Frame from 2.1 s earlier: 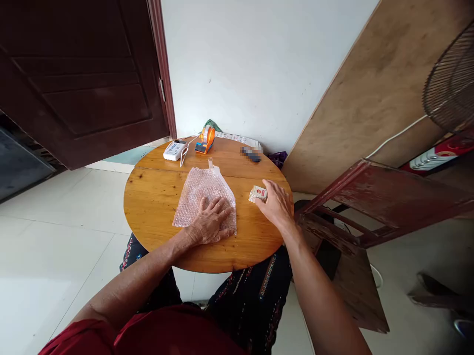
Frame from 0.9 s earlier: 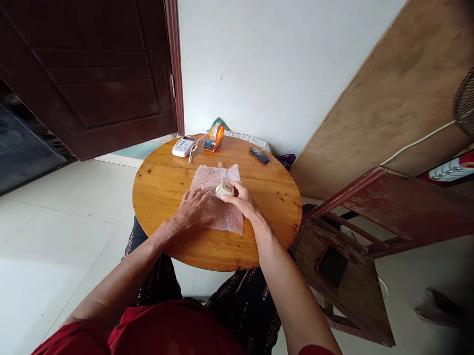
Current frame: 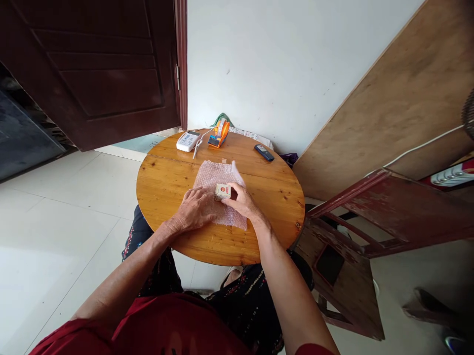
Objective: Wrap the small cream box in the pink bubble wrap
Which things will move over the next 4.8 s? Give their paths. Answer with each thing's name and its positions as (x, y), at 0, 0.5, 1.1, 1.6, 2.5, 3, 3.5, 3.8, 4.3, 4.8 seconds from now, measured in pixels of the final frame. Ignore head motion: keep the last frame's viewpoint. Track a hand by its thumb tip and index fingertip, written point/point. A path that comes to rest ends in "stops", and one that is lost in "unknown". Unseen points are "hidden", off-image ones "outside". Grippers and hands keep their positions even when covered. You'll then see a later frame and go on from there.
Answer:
pink bubble wrap sheet: (220, 194) (220, 194) (222, 183) (223, 181) (222, 184) stops
left hand: (212, 215)/(214, 195) (209, 225)/(210, 222) (210, 199)/(212, 202) (214, 191)/(214, 189) (218, 190)/(214, 191) (217, 193)/(213, 195) (221, 194)/(218, 192) (219, 193)/(219, 191) (219, 192)/(218, 192) (201, 189)/(201, 184)
right hand: (223, 200)/(223, 189) (224, 201)/(222, 187) (229, 187)/(227, 180) (226, 193)/(230, 195) (226, 189)/(232, 195) (225, 193)/(232, 198) (225, 192)/(228, 191) (227, 190)/(230, 192) (232, 187)/(228, 189) (216, 201)/(211, 198)

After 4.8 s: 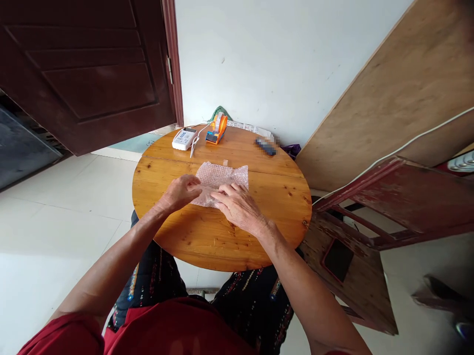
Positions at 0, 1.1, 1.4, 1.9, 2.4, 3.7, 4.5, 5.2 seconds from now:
pink bubble wrap sheet: (221, 184) (225, 183) (228, 182) (230, 185) (230, 187) (227, 185) stops
left hand: (200, 190)/(201, 185) (207, 190)/(201, 191) (213, 190)/(206, 190) (218, 195)/(222, 202) (220, 199)/(225, 197) (224, 200)/(226, 199) (220, 197)/(224, 189) (221, 198)/(228, 196)
right hand: (216, 203)/(212, 199) (213, 200)/(213, 200) (217, 202)/(214, 192) (233, 201)/(222, 185) (240, 197)/(234, 186) (225, 190)/(234, 177) (226, 204)/(223, 172) (240, 184)/(243, 174)

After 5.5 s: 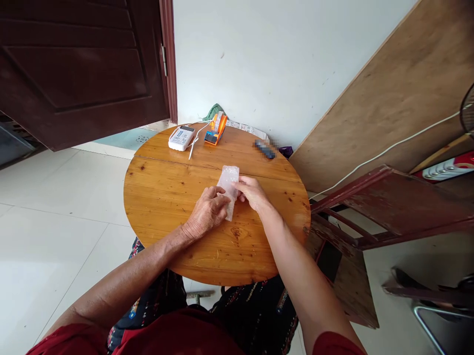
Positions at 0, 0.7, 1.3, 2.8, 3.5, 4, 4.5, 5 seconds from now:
left hand: (222, 206)/(229, 203) (220, 206)/(231, 198) (219, 205)/(221, 195) (225, 205)/(223, 191) (228, 205)/(221, 182) (227, 204)/(221, 178) (225, 197)/(217, 174) (221, 198)/(218, 186)
right hand: (228, 182)/(232, 182) (228, 177)/(234, 182) (229, 187)/(229, 186) (223, 191)/(222, 192) (228, 180)/(228, 185) (225, 181)/(224, 187) (226, 183)/(221, 185) (225, 184)/(219, 187)

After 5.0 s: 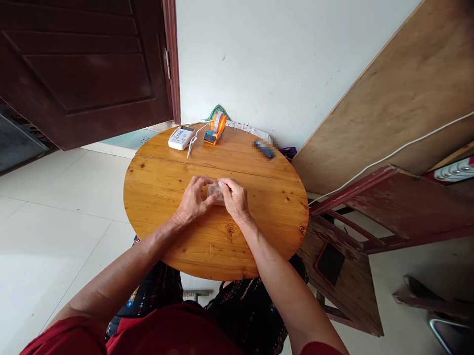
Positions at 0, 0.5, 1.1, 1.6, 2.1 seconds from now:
left hand: (217, 195)/(214, 183) (216, 197)/(219, 187) (215, 197)/(217, 188) (215, 196)/(220, 191) (216, 196)/(220, 191)
right hand: (221, 181)/(215, 184) (224, 182)/(219, 184) (225, 188)/(219, 191) (230, 189)/(224, 190) (226, 194)/(220, 196)

